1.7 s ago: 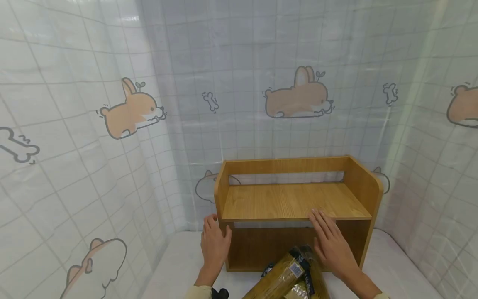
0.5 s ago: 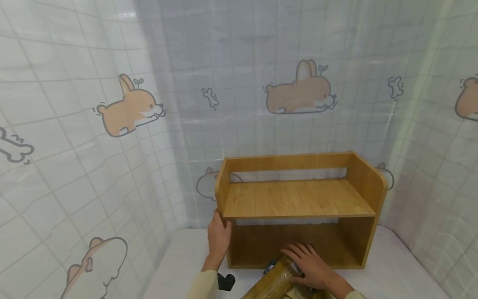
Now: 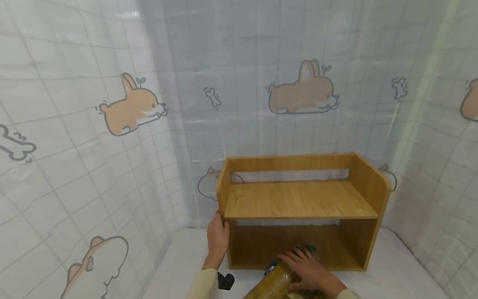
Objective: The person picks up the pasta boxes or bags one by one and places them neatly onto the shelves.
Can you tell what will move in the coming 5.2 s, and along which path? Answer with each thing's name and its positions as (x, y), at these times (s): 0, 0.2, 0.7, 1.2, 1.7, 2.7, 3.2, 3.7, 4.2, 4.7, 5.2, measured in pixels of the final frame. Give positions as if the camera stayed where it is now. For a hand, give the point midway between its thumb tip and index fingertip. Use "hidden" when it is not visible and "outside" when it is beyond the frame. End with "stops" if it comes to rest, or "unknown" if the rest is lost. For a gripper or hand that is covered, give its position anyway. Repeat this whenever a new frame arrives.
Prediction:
wide spaghetti bag with dark ends: (276, 282) (274, 283) (274, 284) (275, 285) (277, 286) (280, 272) (284, 252) (289, 238) (304, 214) (316, 208) (325, 203)
right hand: (277, 275) (278, 278) (278, 282) (278, 283) (279, 286) (290, 269) (299, 253) (309, 237) (325, 225) (333, 223) (337, 215)

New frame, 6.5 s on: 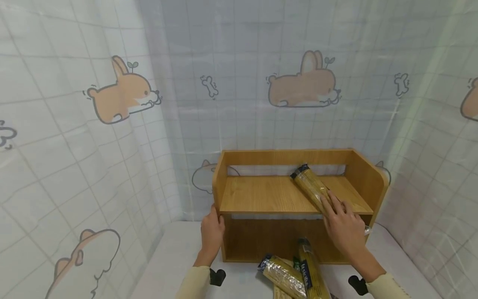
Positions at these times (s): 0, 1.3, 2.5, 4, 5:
wide spaghetti bag with dark ends: (326, 201) (353, 198) stops
right hand: (318, 207) (347, 203) (351, 202) (310, 244) (299, 265)

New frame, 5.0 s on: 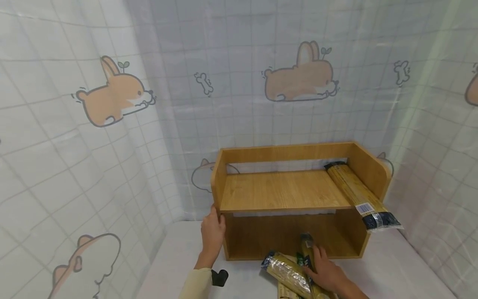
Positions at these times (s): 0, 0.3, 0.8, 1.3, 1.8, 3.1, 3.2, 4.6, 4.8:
spaghetti bag with blue ends and barcode: (317, 275) (317, 274) (316, 273) (314, 270) (314, 266) (314, 256) (314, 254) (322, 225) (324, 219)
right hand: (303, 261) (303, 263) (303, 261) (301, 258) (301, 255) (299, 257) (299, 256) (305, 221) (308, 214)

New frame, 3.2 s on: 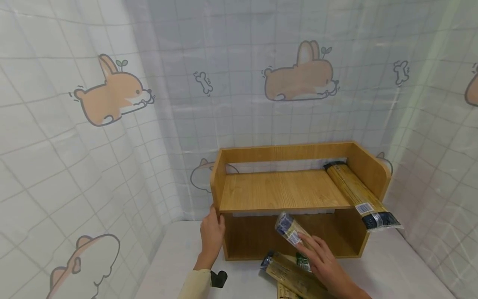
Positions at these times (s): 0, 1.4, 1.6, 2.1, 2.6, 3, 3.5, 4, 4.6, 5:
spaghetti bag with blue ends and barcode: (314, 254) (323, 225) (325, 219) (331, 211) (332, 209) (332, 209) (334, 209) (334, 206) stops
right hand: (299, 256) (305, 221) (309, 214) (316, 207) (316, 202) (316, 199) (315, 196) (317, 193) (317, 190) (317, 188)

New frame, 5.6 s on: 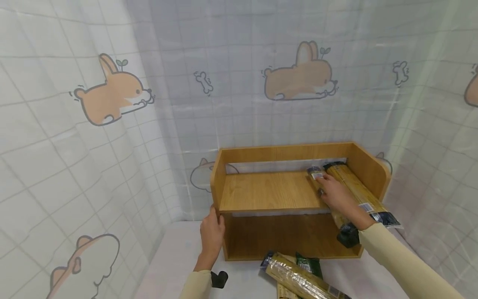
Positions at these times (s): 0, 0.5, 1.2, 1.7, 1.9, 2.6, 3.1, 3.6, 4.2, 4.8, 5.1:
right hand: (316, 186) (314, 182) (313, 180) (311, 181) (311, 181) (307, 179) (295, 186) (288, 219) (297, 262) (293, 274) (294, 278)

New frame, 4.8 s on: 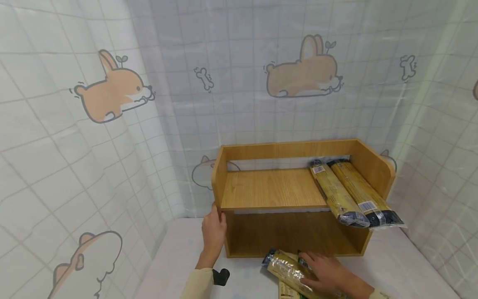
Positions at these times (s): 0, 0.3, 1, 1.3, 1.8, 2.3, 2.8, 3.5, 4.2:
pale spaghetti bag with blue ends: (304, 279) (304, 279) (304, 278) (304, 275) (305, 273) (302, 265) (299, 255) (304, 243) (306, 229)
right hand: (295, 272) (296, 277) (295, 282) (295, 278) (294, 276) (291, 268) (293, 260) (300, 249) (300, 234)

